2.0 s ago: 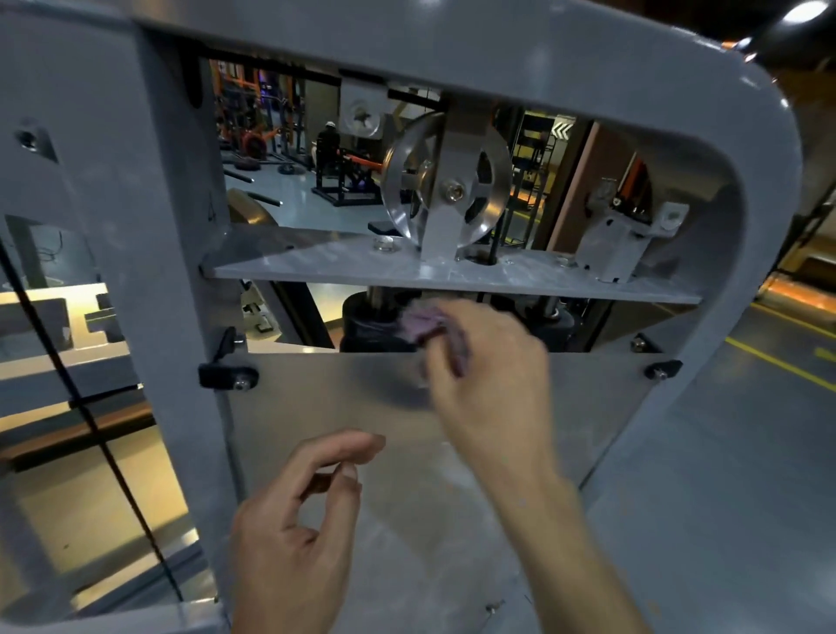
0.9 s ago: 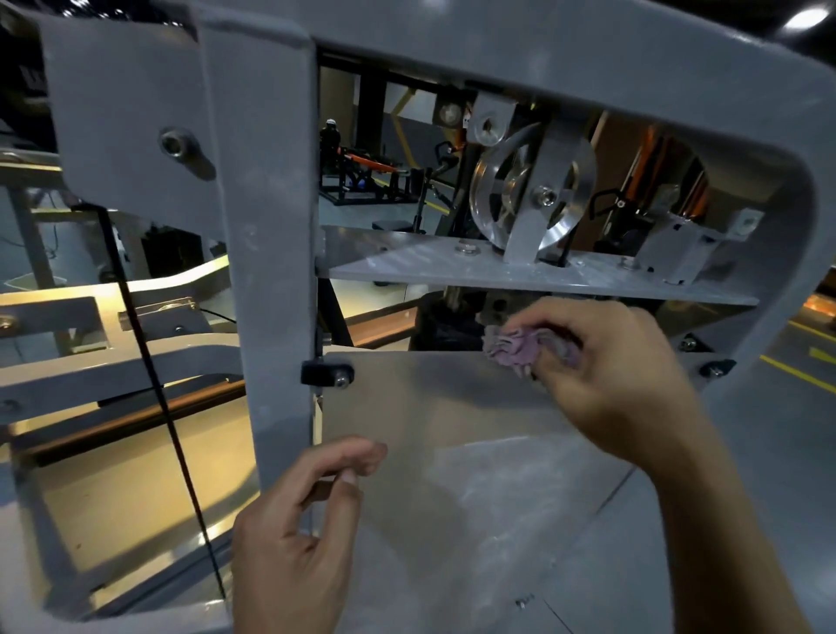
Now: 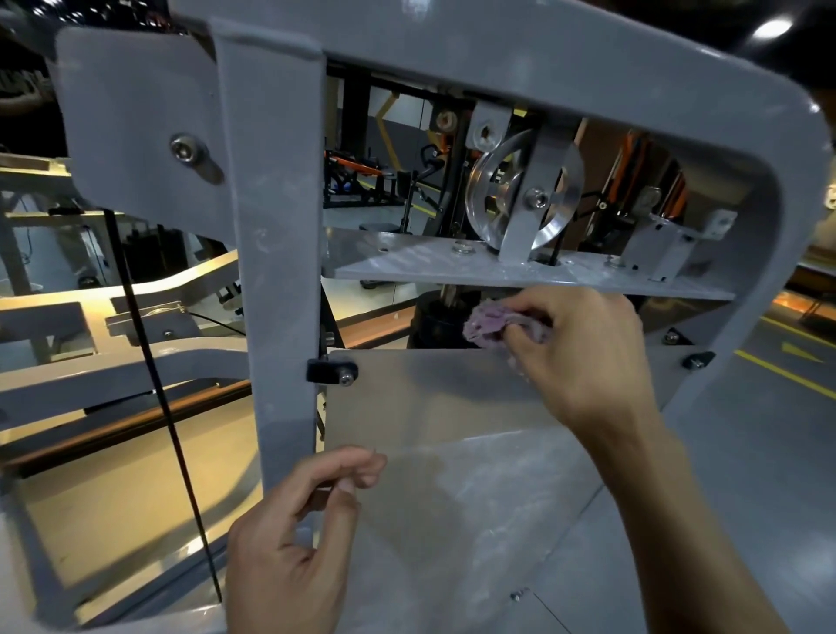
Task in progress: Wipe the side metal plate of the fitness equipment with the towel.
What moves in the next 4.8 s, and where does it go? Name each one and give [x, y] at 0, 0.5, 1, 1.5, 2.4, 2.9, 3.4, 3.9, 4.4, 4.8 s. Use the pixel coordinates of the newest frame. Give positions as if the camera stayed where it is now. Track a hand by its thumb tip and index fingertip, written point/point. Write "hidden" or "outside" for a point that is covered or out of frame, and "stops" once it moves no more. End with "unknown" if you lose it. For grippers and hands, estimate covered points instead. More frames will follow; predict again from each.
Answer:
small purple towel: [499, 325] [498, 315] [585, 364] [573, 349] [432, 399] [345, 422] [340, 447] [336, 472] [347, 483] [364, 467]
left hand: [345, 485]/[369, 460] [344, 486]/[371, 457] [369, 469]/[388, 431] [370, 457]/[367, 381] [304, 505]/[321, 441] [310, 536]/[320, 473] [309, 545]/[314, 484] [308, 547]/[318, 489] [315, 546]/[326, 491] [328, 542]/[339, 484]
right hand: [514, 324]/[496, 312] [508, 307]/[494, 300] [589, 375]/[593, 352] [574, 351]/[576, 328] [447, 413]/[441, 378] [372, 412]/[346, 404] [359, 445]/[338, 435] [354, 473]/[335, 459] [363, 489]/[349, 470] [376, 481]/[364, 460]

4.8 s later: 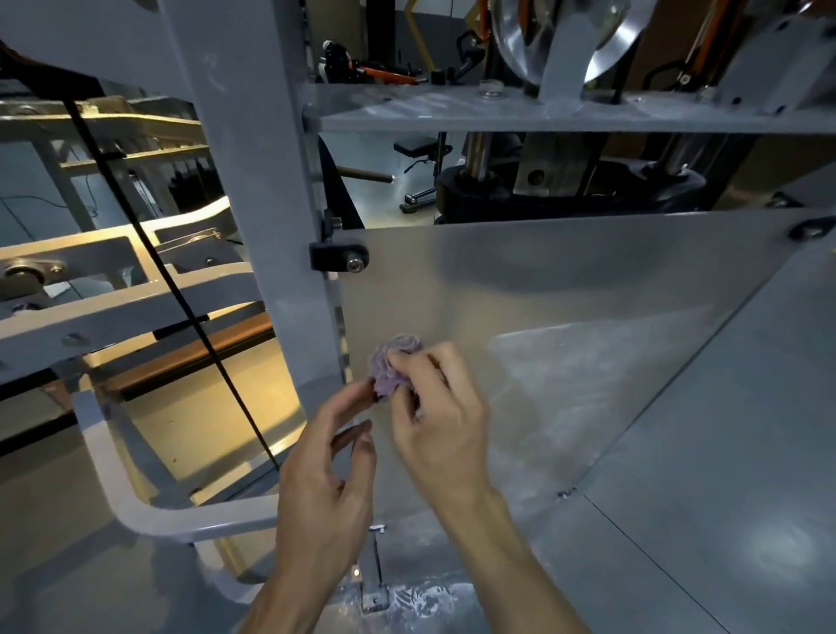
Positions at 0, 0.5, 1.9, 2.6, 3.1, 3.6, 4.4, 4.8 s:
small purple towel: [393, 365] [472, 361] [669, 333] [712, 347] [693, 379] [686, 363] [634, 366] [653, 365]
left hand: [363, 437]/[369, 383] [407, 431]/[421, 380] [592, 395]/[607, 341] [644, 394]/[671, 340] [649, 399]/[674, 348] [626, 416]/[654, 364] [594, 412]/[618, 363] [588, 417]/[600, 366]
right hand: [407, 379]/[393, 358] [489, 371]/[471, 335] [678, 343]/[678, 315] [718, 360]/[722, 333] [699, 386]/[703, 363] [691, 371]/[693, 344] [641, 373]/[634, 350] [652, 363]/[652, 346]

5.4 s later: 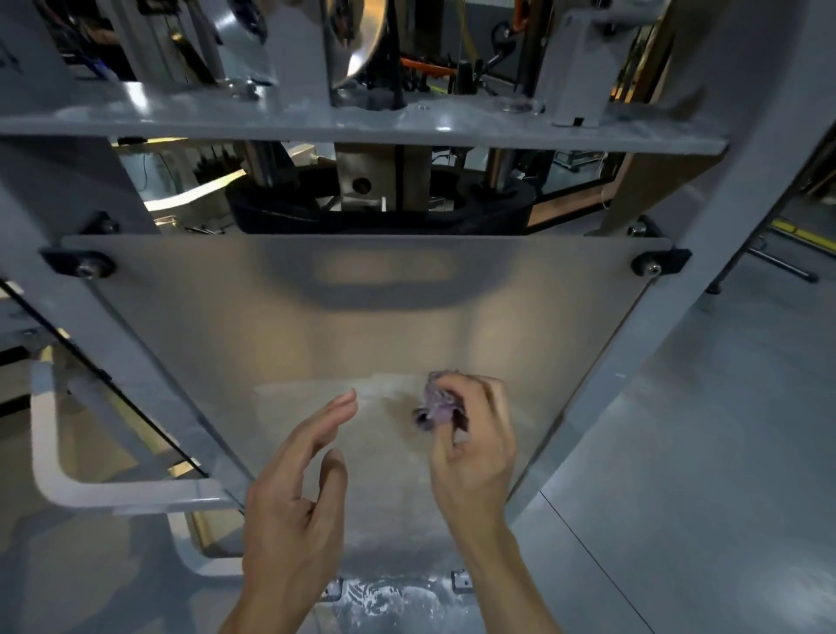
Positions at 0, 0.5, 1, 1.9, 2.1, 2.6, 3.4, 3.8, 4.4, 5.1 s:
small purple towel: [440, 401] [421, 406] [373, 403] [303, 404] [358, 405] [301, 407] [164, 413] [201, 442] [214, 461] [190, 431]
left hand: [330, 454]/[356, 404] [272, 457]/[293, 411] [228, 459]/[246, 415] [174, 457]/[188, 415] [165, 457]/[175, 410] [159, 462]/[166, 408] [125, 483]/[129, 426] [121, 492]/[128, 441] [117, 492]/[124, 442] [142, 482]/[155, 433]
right hand: [451, 407]/[436, 384] [437, 412]/[420, 386] [386, 409]/[371, 377] [320, 403]/[302, 387] [376, 415]/[362, 391] [317, 418]/[304, 392] [181, 415]/[167, 398] [211, 442]/[191, 425] [223, 462]/[207, 447] [197, 427]/[187, 417]

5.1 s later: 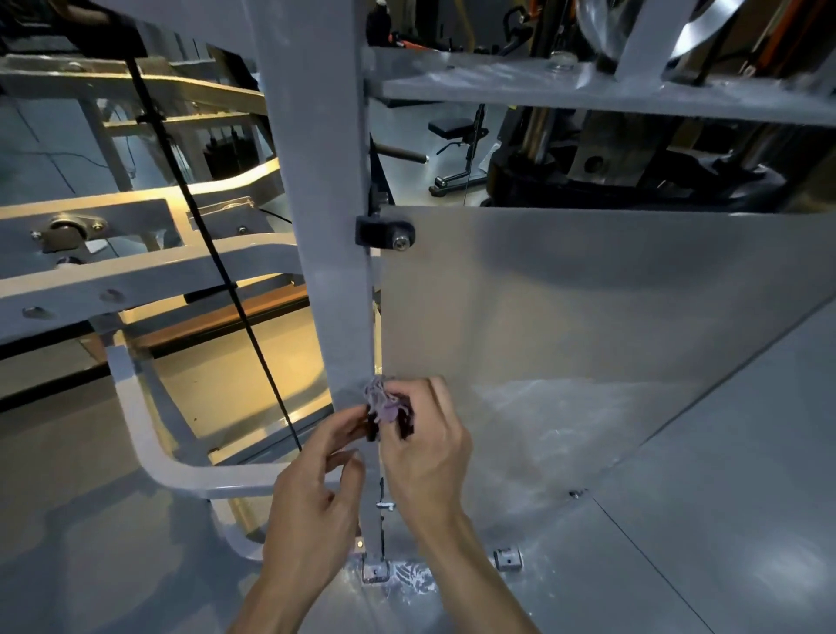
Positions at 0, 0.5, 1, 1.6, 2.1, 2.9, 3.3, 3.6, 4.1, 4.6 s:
small purple towel: [387, 408] [452, 407] [453, 409] [557, 405] [618, 401] [611, 405] [657, 407] [698, 407] [677, 433] [657, 422]
left hand: [354, 457]/[370, 409] [368, 449]/[392, 408] [388, 451]/[409, 412] [409, 448]/[436, 410] [467, 438]/[495, 401] [542, 435]/[575, 398] [572, 436]/[605, 400] [574, 443]/[605, 404] [590, 450]/[623, 412] [592, 461]/[622, 422]
right hand: [389, 404]/[385, 394] [460, 413]/[462, 392] [453, 417]/[455, 399] [550, 414]/[558, 391] [611, 410]/[618, 388] [608, 414]/[610, 392] [654, 418]/[661, 394] [693, 424]/[707, 396] [671, 446]/[682, 416] [654, 437]/[663, 405]

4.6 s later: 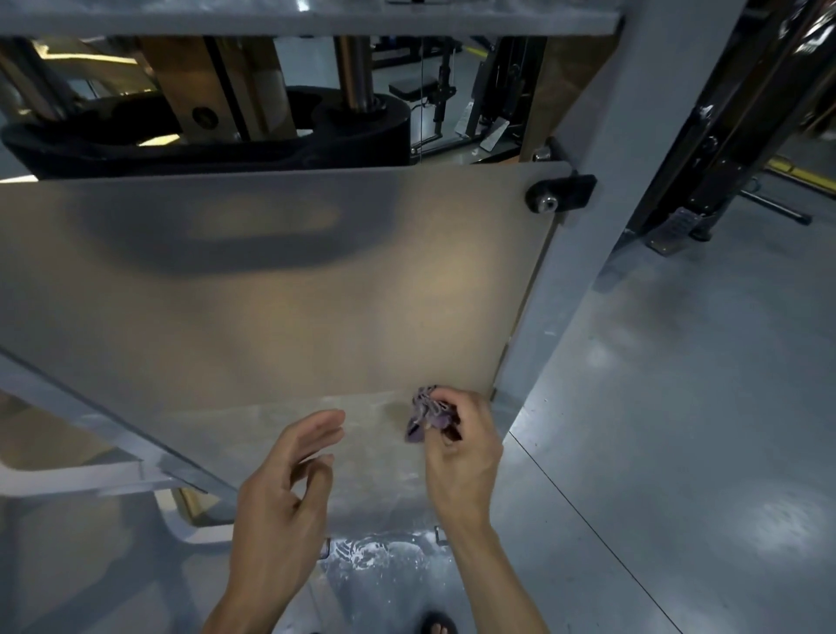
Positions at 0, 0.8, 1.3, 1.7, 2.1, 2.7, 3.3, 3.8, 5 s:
small purple towel: [431, 413] [401, 410] [371, 414] [398, 416] [389, 416] [289, 425] [219, 428] [171, 436] [143, 452]
left hand: [322, 464]/[342, 421] [246, 472]/[224, 404] [181, 453]/[148, 394] [149, 470]/[121, 404] [138, 471]/[110, 401] [114, 472]/[99, 404] [75, 470]/[55, 402] [28, 486]/[24, 420] outside
right hand: [436, 429]/[429, 395] [403, 423]/[404, 390] [376, 425]/[373, 395] [402, 414]/[395, 400] [393, 426]/[388, 406] [299, 430]/[287, 407] [239, 443]/[210, 414] [195, 450]/[162, 425] [157, 466]/[128, 443]

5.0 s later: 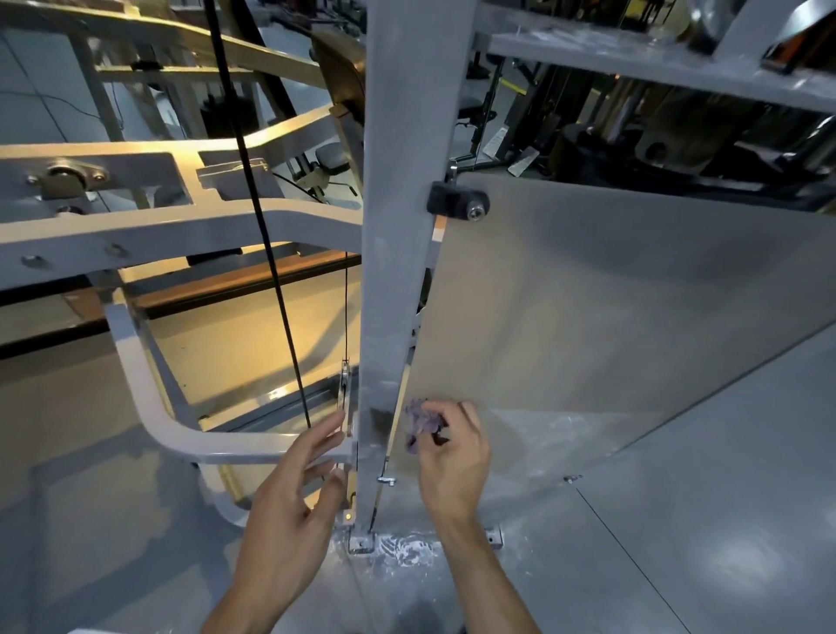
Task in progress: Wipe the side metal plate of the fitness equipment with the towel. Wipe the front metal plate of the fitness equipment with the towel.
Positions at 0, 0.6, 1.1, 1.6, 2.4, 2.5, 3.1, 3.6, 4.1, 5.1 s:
small purple towel: [422, 421] [433, 382] [424, 397] [422, 413] [418, 403] [406, 419] [398, 455] [399, 458] [416, 455] [424, 461]
left hand: [335, 469]/[346, 414] [344, 491]/[353, 437] [377, 485]/[388, 440] [404, 496]/[405, 454] [394, 485]/[398, 450] [399, 483]/[402, 449] [406, 480]/[401, 457] [411, 474]/[407, 462] [392, 453]/[392, 456] [408, 481]/[412, 451]
right hand: [426, 435]/[418, 411] [447, 386]/[434, 363] [435, 399]/[416, 373] [434, 412]/[413, 399] [430, 389]/[423, 386] [411, 415]/[409, 412] [403, 448]/[406, 443] [416, 451]/[410, 447] [420, 457]/[419, 443] [430, 452]/[432, 450]

